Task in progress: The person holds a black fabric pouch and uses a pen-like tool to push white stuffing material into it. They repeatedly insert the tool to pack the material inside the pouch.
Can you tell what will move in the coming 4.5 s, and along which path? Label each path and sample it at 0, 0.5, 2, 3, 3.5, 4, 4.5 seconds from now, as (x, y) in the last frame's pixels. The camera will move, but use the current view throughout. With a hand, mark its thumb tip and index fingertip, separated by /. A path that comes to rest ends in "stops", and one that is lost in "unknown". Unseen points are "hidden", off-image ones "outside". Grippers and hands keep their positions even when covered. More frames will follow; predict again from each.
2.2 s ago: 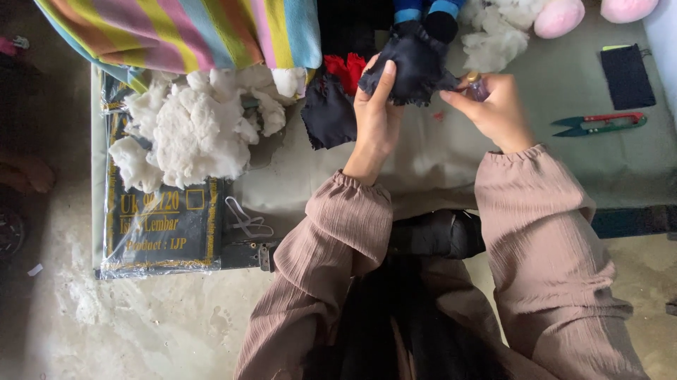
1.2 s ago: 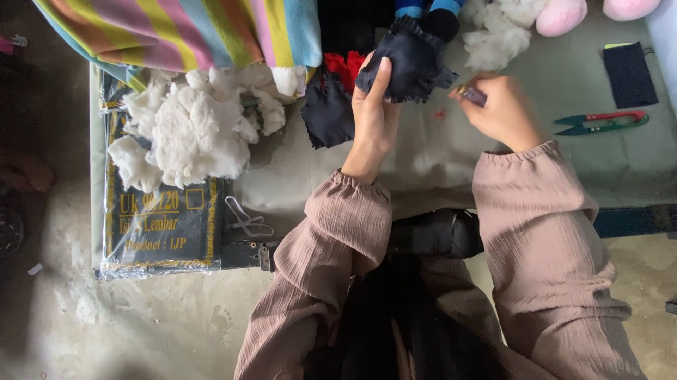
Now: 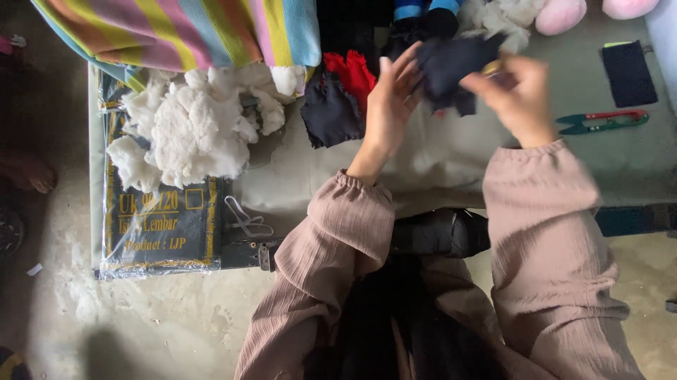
black fabric pouch: (455, 70) (520, 35) (389, 31) (403, 35) stops
purple pen-like tool: (499, 74) (539, 77) (494, 87) (488, 80) (471, 85) (477, 80) (474, 79)
left hand: (383, 61)/(419, 44) (412, 69)/(423, 42) (380, 62)/(374, 46) (388, 66)/(380, 45) stops
right hand: (469, 83)/(476, 71) (540, 42)/(554, 67) (531, 45)/(492, 60) (501, 49)/(491, 67) (476, 57)/(471, 71) (488, 51)/(480, 62) (480, 54)/(473, 64)

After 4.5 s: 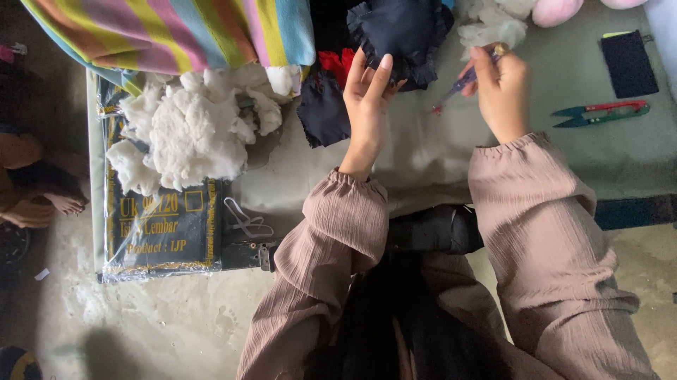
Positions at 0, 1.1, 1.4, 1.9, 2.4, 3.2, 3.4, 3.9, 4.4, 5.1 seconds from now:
black fabric pouch: (400, 35) (402, 38) (401, 36) (399, 36) (399, 36) (398, 36) (401, 36) (451, 51) (491, 29) (489, 34)
purple pen-like tool: (470, 76) (473, 69) (470, 71) (471, 74) (475, 71) (478, 76) (481, 75) (499, 73) (525, 73) (525, 74)
left hand: (384, 67)/(377, 44) (387, 68)/(383, 43) (387, 68)/(382, 44) (384, 68)/(379, 46) (384, 69)/(380, 46) (381, 69)/(377, 46) (386, 69)/(380, 47) (426, 86)/(419, 51) (422, 82)/(435, 89) (437, 120)/(430, 117)
right hand: (475, 51)/(469, 61) (481, 49)/(476, 53) (477, 50)/(473, 56) (482, 48)/(475, 60) (484, 47)/(478, 54) (487, 46)/(481, 62) (494, 44)/(484, 60) (469, 69)/(489, 73) (507, 41)/(520, 60) (504, 41)/(518, 55)

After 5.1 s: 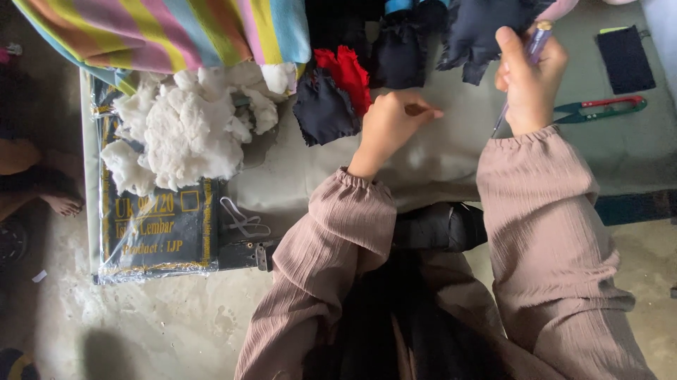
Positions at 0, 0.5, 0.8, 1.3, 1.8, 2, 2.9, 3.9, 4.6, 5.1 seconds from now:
black fabric pouch: (489, 27) (456, 41) (482, 29) (478, 32) (478, 30) (474, 31) (487, 23) (485, 24) (456, 34) (456, 34)
purple pen-like tool: (526, 68) (506, 69) (525, 66) (522, 64) (521, 64) (518, 63) (526, 65) (526, 57) (515, 50) (491, 62)
left hand: (436, 117)/(429, 113) (438, 91)/(420, 78) (421, 93)/(427, 86) (432, 115)/(438, 106) (424, 110)/(439, 94) (423, 102)/(430, 77) (436, 97)/(431, 65) (441, 104)/(443, 98) (373, 62)/(423, 46) (372, 63)/(424, 41)
right hand: (504, 34)/(519, 48) (472, 55)/(490, 63) (496, 38)/(510, 46) (491, 42)/(507, 50) (489, 44)/(508, 47) (485, 46)/(502, 52) (501, 35)/(511, 54) (495, 39)/(500, 52) (497, 45)/(494, 28) (456, 67)/(461, 64)

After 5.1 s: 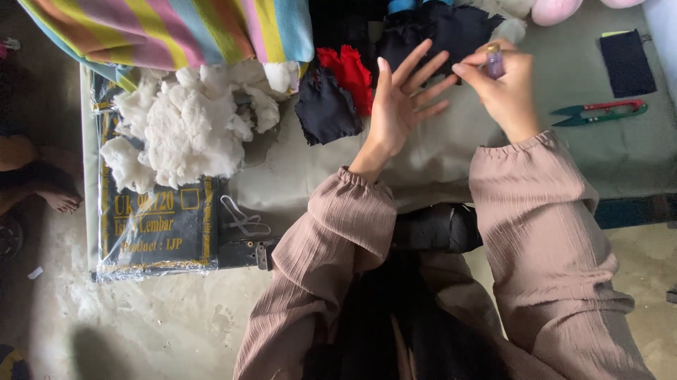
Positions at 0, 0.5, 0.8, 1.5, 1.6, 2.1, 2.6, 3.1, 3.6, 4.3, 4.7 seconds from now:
black fabric pouch: (457, 36) (457, 36) (457, 36) (457, 36) (457, 36) (457, 36) (457, 36) (449, 47) (428, 87) (359, 58) (421, 71)
purple pen-like tool: (494, 64) (467, 83) (456, 94) (465, 90) (478, 81) (488, 72) (529, 51) (496, 46) (482, 68) (467, 83) (533, 71)
left hand: (377, 63)/(428, 43) (381, 62)/(416, 35) (387, 62)/(419, 36) (426, 88)/(432, 69) (408, 68)/(421, 50) (401, 65)/(428, 47) (430, 89)/(434, 76) (422, 90)/(422, 58) (438, 93)/(429, 85) (352, 59)/(354, 52) (433, 87)/(427, 59)
right hand: (459, 69)/(464, 66) (437, 95)/(444, 91) (429, 108)/(431, 99) (446, 92)/(459, 92) (458, 85)/(452, 75) (454, 80)/(454, 74) (509, 37)/(507, 57) (464, 61)/(478, 19) (443, 94)/(451, 36) (450, 89)/(450, 86) (523, 39)/(514, 57)

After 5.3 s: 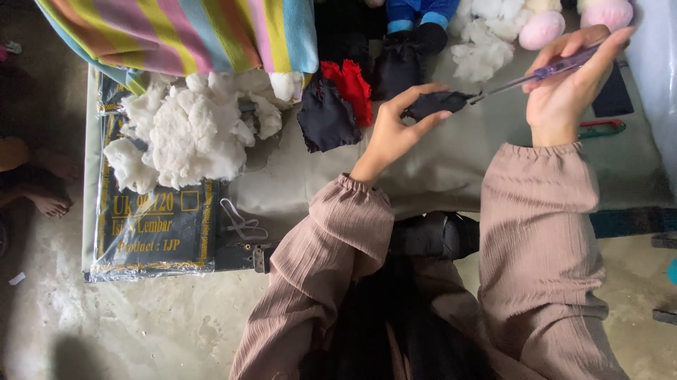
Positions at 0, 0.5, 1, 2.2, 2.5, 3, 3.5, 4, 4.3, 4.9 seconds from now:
black fabric pouch: (436, 104) (444, 114) (451, 121) (372, 81) (366, 79) (369, 79) (377, 80) (382, 77) (383, 77) (390, 80)
purple pen-like tool: (540, 74) (516, 86) (520, 82) (470, 48) (488, 42) (516, 45) (515, 43) (486, 43) (473, 37) (490, 42)
small clump of white stuffing: (480, 59) (480, 59) (480, 59) (480, 59) outside (470, 20) (486, 22) (478, 10) (460, 13) (469, 30)
left hand: (446, 119)/(445, 90) (449, 126)/(449, 104) (448, 126)/(443, 122) (348, 74)/(362, 77) (343, 72)/(357, 83) (347, 69)/(361, 74) (355, 68)/(368, 74) (362, 65)/(377, 73) (363, 64)/(377, 72) (372, 61)/(382, 73)
right hand: (629, 46)/(576, 54) (532, 57)/(513, 80) (571, 55)/(531, 69) (459, 53)/(468, 38) (483, 44)/(482, 30) (494, 37)/(497, 31) (488, 45)/(492, 36) (475, 53)/(481, 13) (467, 38)/(463, 30) (473, 47)/(480, 48)

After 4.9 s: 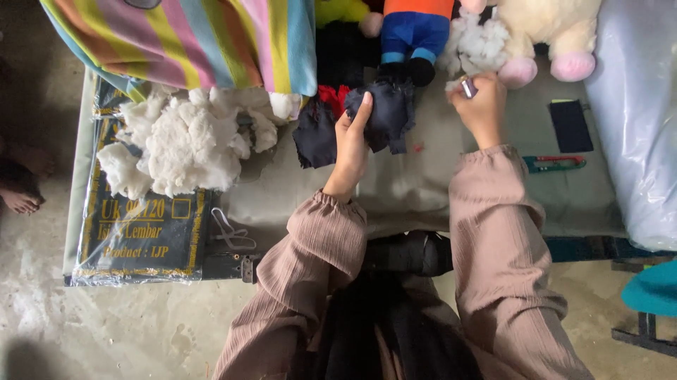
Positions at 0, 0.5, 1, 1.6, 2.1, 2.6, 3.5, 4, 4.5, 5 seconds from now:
purple pen-like tool: (468, 89) (469, 97) (473, 96) (475, 100) (475, 97) (484, 94) (482, 97) (491, 97) (480, 103) hidden
right hand: (453, 91)/(459, 93) (470, 103)/(473, 102) (467, 101)/(472, 102) (476, 106)/(472, 94) (472, 96)/(467, 91) (478, 94)/(475, 91) (473, 98)/(472, 90) (481, 97)/(475, 85) (466, 106)/(471, 104) (482, 102)/(470, 103)

